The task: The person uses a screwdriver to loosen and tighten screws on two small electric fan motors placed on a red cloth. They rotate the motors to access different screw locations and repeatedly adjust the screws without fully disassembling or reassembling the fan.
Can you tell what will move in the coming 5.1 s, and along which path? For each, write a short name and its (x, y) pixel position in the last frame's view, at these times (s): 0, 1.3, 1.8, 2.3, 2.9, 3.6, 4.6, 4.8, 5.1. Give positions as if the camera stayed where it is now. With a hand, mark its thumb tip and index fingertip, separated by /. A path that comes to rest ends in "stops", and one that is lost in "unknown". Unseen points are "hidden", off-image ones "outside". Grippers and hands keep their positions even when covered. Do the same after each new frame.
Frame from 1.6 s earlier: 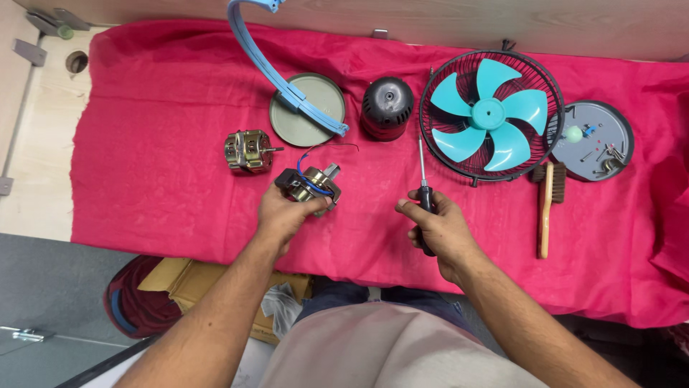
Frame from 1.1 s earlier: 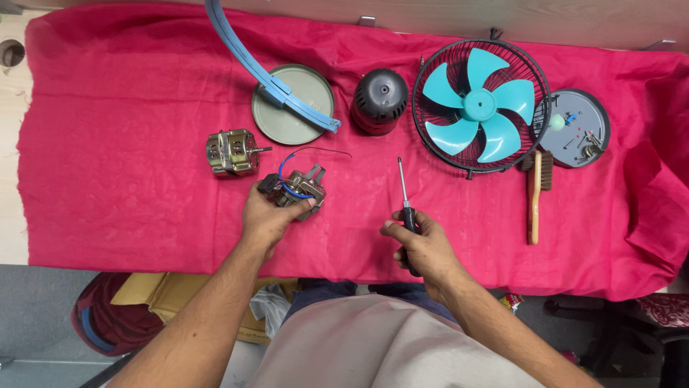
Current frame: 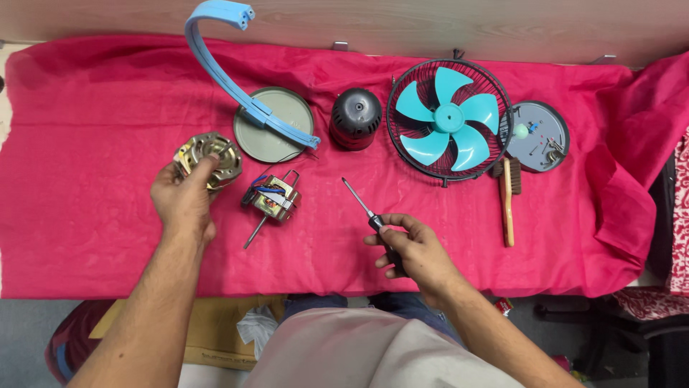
brass-colored fan motor without wires: (210, 162) (443, 222) (387, 213) (386, 216) stops
black-handled screwdriver: (377, 223) (467, 193) (452, 226) (436, 226) (436, 226) (443, 230) (438, 216) (430, 213) (437, 213)
left hand: (211, 159)/(199, 153) (452, 222)/(426, 189) (395, 212)/(374, 190) (396, 213)/(376, 193) (398, 216)/(381, 195) (398, 218)/(381, 196) (392, 208)/(370, 192) stops
right hand: (385, 232)/(379, 223) (463, 225)/(455, 210) (464, 226)/(451, 232) (452, 225)/(440, 231) (449, 227)/(439, 236) (461, 224)/(441, 248) (450, 224)/(449, 208) (464, 207)/(454, 232) (454, 225)/(455, 208)

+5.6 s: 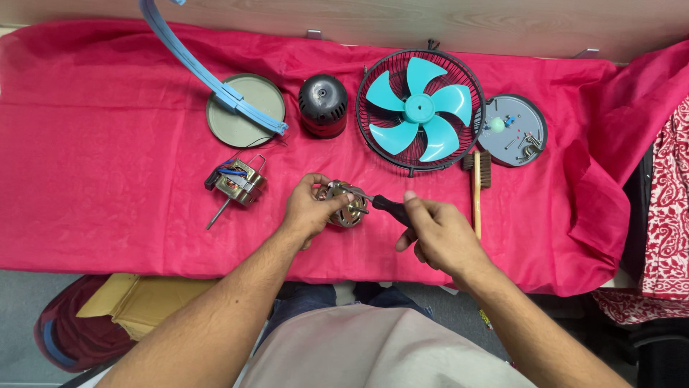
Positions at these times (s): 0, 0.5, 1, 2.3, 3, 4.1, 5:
black-handled screwdriver: (381, 203) (383, 206) (380, 209) (381, 206) (376, 193) (391, 191) (398, 214)
right hand: (407, 200)/(402, 222) (382, 221)/(390, 199) (407, 200)/(397, 229) (414, 193)/(396, 219) (397, 190)/(396, 194) (405, 199)/(406, 182) (417, 206)/(412, 227)

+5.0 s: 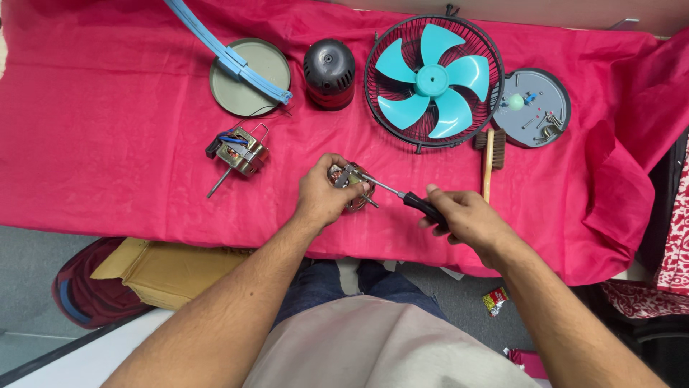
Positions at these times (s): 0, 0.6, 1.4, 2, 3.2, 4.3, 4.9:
right hand: (432, 192)/(425, 214) (416, 206)/(410, 201) (430, 202)/(411, 210) (421, 199)/(417, 192) (432, 201)/(424, 199) (435, 197)/(424, 202) (430, 193)/(424, 187)

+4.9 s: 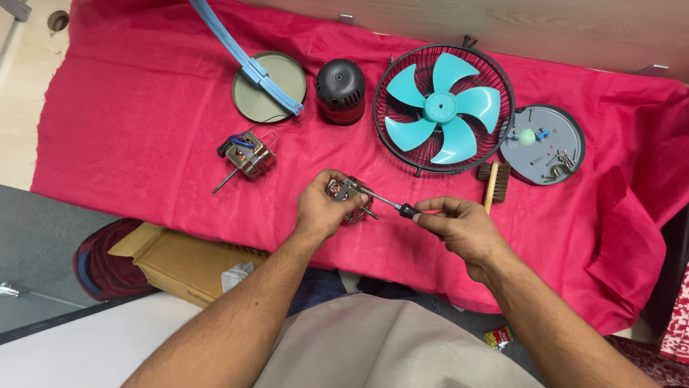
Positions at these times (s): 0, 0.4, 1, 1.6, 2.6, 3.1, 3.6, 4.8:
brass-colored fan motor without wires: (350, 199) (349, 200) (345, 203) (344, 203) (314, 172) (320, 177) (328, 181) (317, 199)
black-handled screwdriver: (407, 211) (403, 214) (400, 223) (386, 232) (376, 188) (357, 160) (355, 151) (362, 178)
left hand: (367, 200)/(346, 184) (364, 200)/(345, 185) (360, 206)/(345, 185) (356, 206)/(344, 187) (329, 174)/(310, 157) (326, 169)/(311, 161) (335, 170)/(320, 164) (321, 192)/(301, 183)
right hand: (416, 214)/(414, 208) (403, 223)/(406, 209) (417, 218)/(410, 237) (382, 236)/(387, 231) (422, 183)/(416, 189) (379, 156)/(421, 151) (386, 145)/(407, 121) (413, 143)/(396, 176)

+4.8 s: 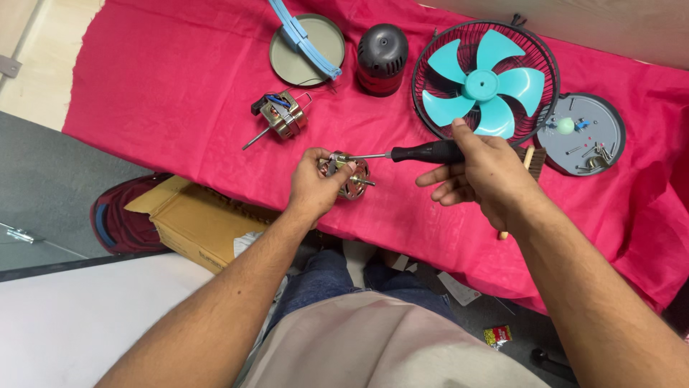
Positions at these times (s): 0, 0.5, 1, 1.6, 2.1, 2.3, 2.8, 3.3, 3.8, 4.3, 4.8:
brass-colored fan motor without wires: (346, 175) (357, 175) (362, 180) (365, 181) (366, 180) (366, 181) (369, 183) (356, 184) (352, 153) stops
black-handled screwdriver: (402, 154) (410, 178) (418, 186) (423, 187) (419, 196) (422, 201) (429, 199) (412, 206) (408, 182) (390, 148) (383, 147)
left hand: (352, 168)/(330, 158) (364, 171)/(346, 155) (370, 180)/(349, 159) (372, 179)/(351, 156) (373, 183)/(352, 158) (373, 183)/(352, 158) (378, 187)/(358, 163) (367, 186)/(349, 166) (366, 163)/(348, 142) (373, 163)/(360, 140) (370, 171)/(359, 143)
right hand: (460, 121)/(435, 155) (423, 197)/(424, 182) (456, 170)/(431, 199) (436, 202)/(431, 187) (444, 193)/(427, 204) (428, 218)/(421, 198) (443, 206)/(439, 189) (426, 206)/(427, 205) (410, 194)/(411, 185) (375, 158)/(375, 156) (373, 157)/(379, 158)

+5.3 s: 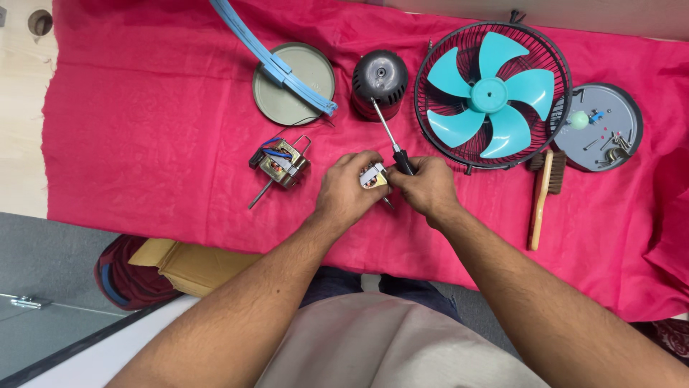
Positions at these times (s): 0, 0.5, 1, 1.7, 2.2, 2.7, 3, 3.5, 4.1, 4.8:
black-handled screwdriver: (399, 155) (397, 158) (442, 174) (487, 169) (504, 161) (609, 121) (599, 142) (450, 215) (427, 165) (423, 181)
long thin motor screw: hidden hidden (422, 178) (457, 172) (476, 175) hidden hidden hidden hidden hidden
tiny metal nut: hidden (391, 147) (391, 147) (438, 158) (484, 175) hidden hidden hidden hidden hidden
left hand: (386, 189)/(376, 156) (386, 191)/(375, 159) (382, 149)/(384, 139) (432, 157)/(432, 158) (472, 172)/(474, 177) (439, 169)/(437, 165) (382, 180)/(369, 171) (370, 187)/(347, 152) (360, 173)/(381, 167) (374, 167)/(343, 152)
right hand: (391, 175)/(391, 177) (388, 175)/(391, 176) (429, 186)/(427, 192) (463, 179)/(463, 175) (487, 179)/(485, 180) (580, 129)/(583, 129) (572, 146)/(571, 148) (436, 226)/(434, 229) (392, 178)/(403, 166) (414, 202)/(420, 180)

